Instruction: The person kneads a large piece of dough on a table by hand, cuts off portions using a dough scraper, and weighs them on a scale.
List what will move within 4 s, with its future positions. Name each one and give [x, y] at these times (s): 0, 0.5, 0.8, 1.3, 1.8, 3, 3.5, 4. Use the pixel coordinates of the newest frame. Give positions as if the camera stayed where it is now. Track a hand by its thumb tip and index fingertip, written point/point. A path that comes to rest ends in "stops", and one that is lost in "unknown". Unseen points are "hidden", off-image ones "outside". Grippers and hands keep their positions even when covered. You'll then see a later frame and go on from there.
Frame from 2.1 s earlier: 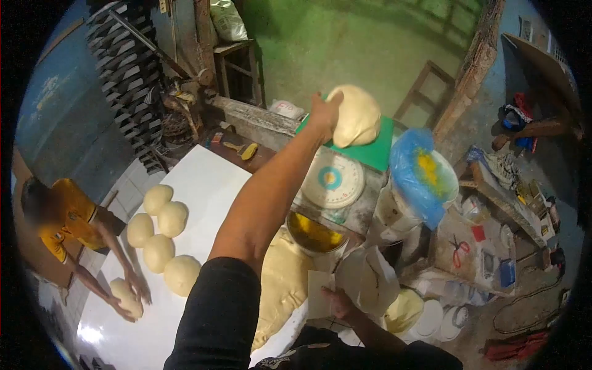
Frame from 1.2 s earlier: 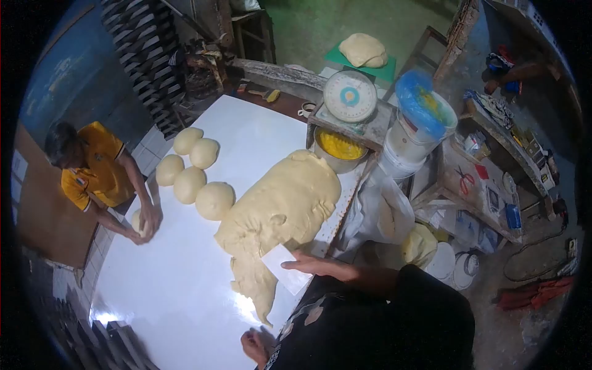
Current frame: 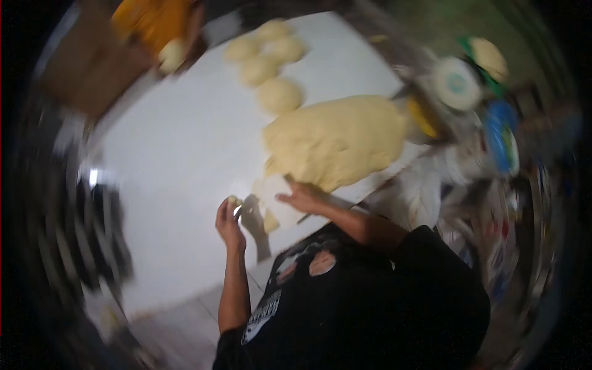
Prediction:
white dough scraper: [281, 200] [385, 163] [405, 151] [433, 126] [502, 73] [258, 158] [276, 182] [284, 207]
portion of pale dough: [489, 59] [489, 59] [489, 59] [489, 59] [488, 61] [189, 90] stops
portion of pale dough: hidden hidden hidden hidden hidden [277, 201] [269, 234] [264, 231]
left hand: [230, 203]/[231, 198] [500, 59]/[502, 45] [486, 76]/[488, 64] [377, 126]/[370, 108] [483, 30]/[477, 37] [272, 192]/[267, 193] [260, 242]/[264, 237] [257, 235]/[247, 229]
right hand: [277, 196]/[284, 180] [388, 158]/[381, 156] [408, 148]/[400, 146] [436, 127]/[436, 119] [502, 68]/[501, 67] [264, 159]/[265, 154] [274, 182]/[280, 175] [280, 214]/[286, 209]

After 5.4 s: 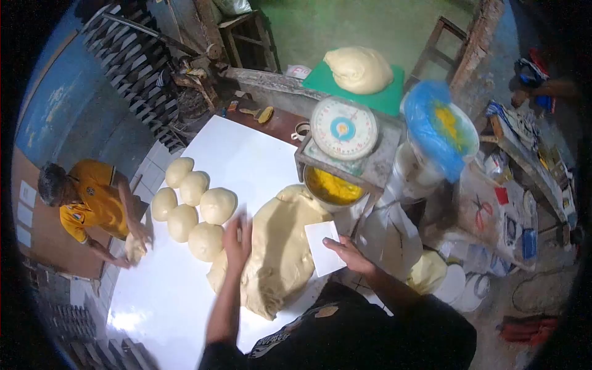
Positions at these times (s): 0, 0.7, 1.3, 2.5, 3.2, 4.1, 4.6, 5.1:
white dough scraper: [325, 247] [284, 317] [252, 325] [304, 286] [292, 289] [333, 253] [402, 147] [382, 64]
left hand: [247, 222]/[243, 212] [279, 315]/[270, 311] [242, 338]/[242, 335] [268, 295]/[253, 280] [262, 301]/[262, 296] [302, 90]/[290, 69] [274, 221]/[271, 207] [294, 55]/[311, 67]
right hand: [325, 243]/[320, 244] [278, 317]/[282, 307] [252, 328]/[253, 317] [302, 286]/[303, 278] [290, 291]/[293, 282] [333, 250]/[331, 250] [405, 142]/[412, 122] [369, 60]/[368, 63]

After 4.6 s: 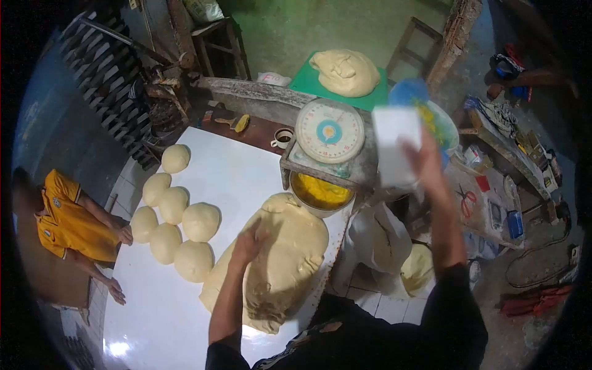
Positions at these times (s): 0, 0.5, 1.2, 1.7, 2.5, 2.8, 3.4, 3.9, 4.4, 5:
white dough scraper: [398, 145] [368, 66] [248, 294] [223, 261] [231, 296] [223, 295] [235, 309] [242, 328] [288, 261] [344, 239]
portion of pale dough: [345, 72] [338, 70] [182, 344] [121, 271] stops
portion of pale dough: hidden hidden hidden hidden [255, 323] [261, 336] [254, 343] [249, 346] [216, 245] [345, 71]
left hand: [266, 233]/[261, 219] [286, 56]/[298, 69] [172, 338]/[164, 338] [221, 300]/[214, 293] [230, 312]/[220, 303] [247, 351]/[242, 345] [237, 349]/[232, 344] [243, 360]/[231, 356] [180, 243]/[202, 225] [355, 42]/[345, 48]
right hand: [402, 140]/[405, 120] [355, 62]/[353, 64] [242, 291]/[241, 286] [221, 258]/[221, 263] [228, 296]/[231, 290] [218, 301]/[222, 293] [232, 314]/[235, 307] [246, 337]/[252, 332] [287, 255]/[281, 254] [345, 240]/[343, 234]

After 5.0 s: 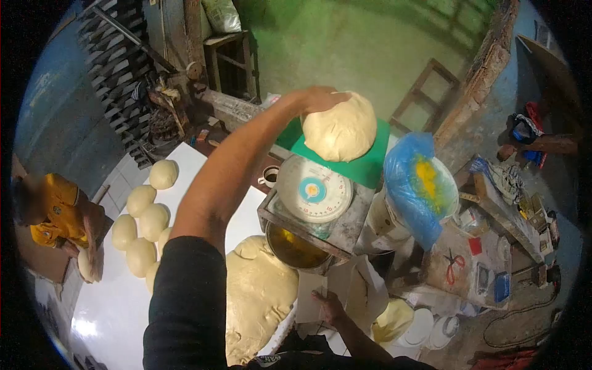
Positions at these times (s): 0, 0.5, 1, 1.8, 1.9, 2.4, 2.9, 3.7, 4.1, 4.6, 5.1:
white dough scraper: [312, 297] [281, 322] [245, 342] [275, 338] [285, 332] [311, 312] [274, 345] [275, 351] [311, 301] [304, 310] [273, 318]
small scrap of dough: hidden hidden hidden [234, 354] [250, 360] hidden hidden hidden hidden hidden hidden
small scrap of dough: hidden hidden hidden hidden hidden hidden hidden [229, 351] [329, 132] hidden hidden
left hand: [357, 94]/[346, 96] [224, 300]/[209, 279] [225, 354]/[211, 339] [241, 347]/[246, 345] [246, 353]/[255, 351] [342, 127]/[327, 98] [224, 320]/[221, 309] [228, 351]/[233, 349] [330, 125]/[318, 105] [241, 224]/[238, 210] [240, 283]/[241, 274]
right hand: [313, 299]/[313, 291] [280, 321]/[276, 315] [242, 342]/[249, 326] [274, 338]/[272, 329] [284, 330]/[280, 322] [311, 310]/[309, 305] [271, 345]/[270, 334] [274, 353]/[273, 342] [309, 302]/[310, 295] [303, 310]/[305, 304] [271, 317]/[271, 309]

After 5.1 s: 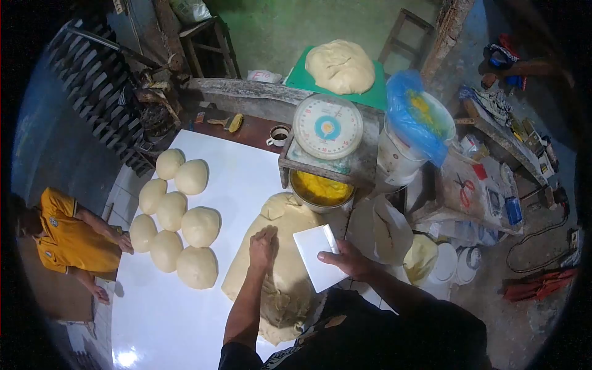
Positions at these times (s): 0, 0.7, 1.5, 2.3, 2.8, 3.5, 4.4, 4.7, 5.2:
white dough scraper: [321, 257] [393, 53] [269, 233] [236, 303] [256, 312] [270, 334] [346, 227] [341, 229] [328, 291]
portion of pale dough: [340, 67] [340, 67] [197, 302] [125, 292] stops
portion of pale dough: hidden hidden hidden [280, 322] [285, 340] [271, 348] [341, 66] stops
left hand: [276, 239]/[275, 229] [294, 48]/[302, 60] [172, 316]/[174, 302] [267, 337]/[264, 334] [272, 361]/[266, 358] [248, 366]/[248, 351] [332, 28]/[331, 39] [309, 18]/[292, 20] [312, 334]/[313, 338]
right hand: [320, 256]/[316, 250] [389, 48]/[391, 46] [267, 236]/[258, 227] [234, 301]/[233, 298] [256, 316]/[256, 308] [270, 340]/[271, 337] [347, 226]/[343, 226] [342, 225]/[338, 228] [329, 290]/[323, 290]

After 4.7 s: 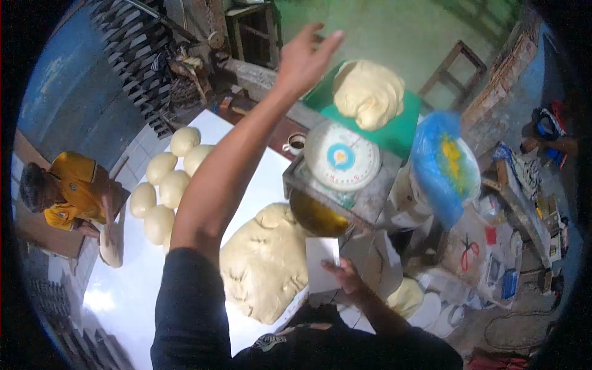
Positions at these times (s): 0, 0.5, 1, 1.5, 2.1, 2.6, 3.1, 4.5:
white dough scraper: [323, 265] [288, 319] [266, 333] [248, 329] [301, 296] [280, 313] [243, 336] [290, 302]
small scrap of dough: hidden hidden [257, 326] [222, 326] hidden hidden hidden hidden
left hand: [339, 33]/[323, 30] [267, 345]/[267, 348] [257, 333]/[257, 333] [222, 329]/[217, 323] [383, 121]/[383, 100] [230, 329]/[221, 318] [241, 334]/[240, 329] [350, 114]/[327, 66]
right hand: [324, 262]/[321, 261] [288, 319]/[284, 315] [266, 335]/[270, 329] [247, 331]/[251, 320] [302, 294]/[303, 287] [281, 316]/[282, 308] [244, 343]/[240, 328] [291, 303]/[293, 291]

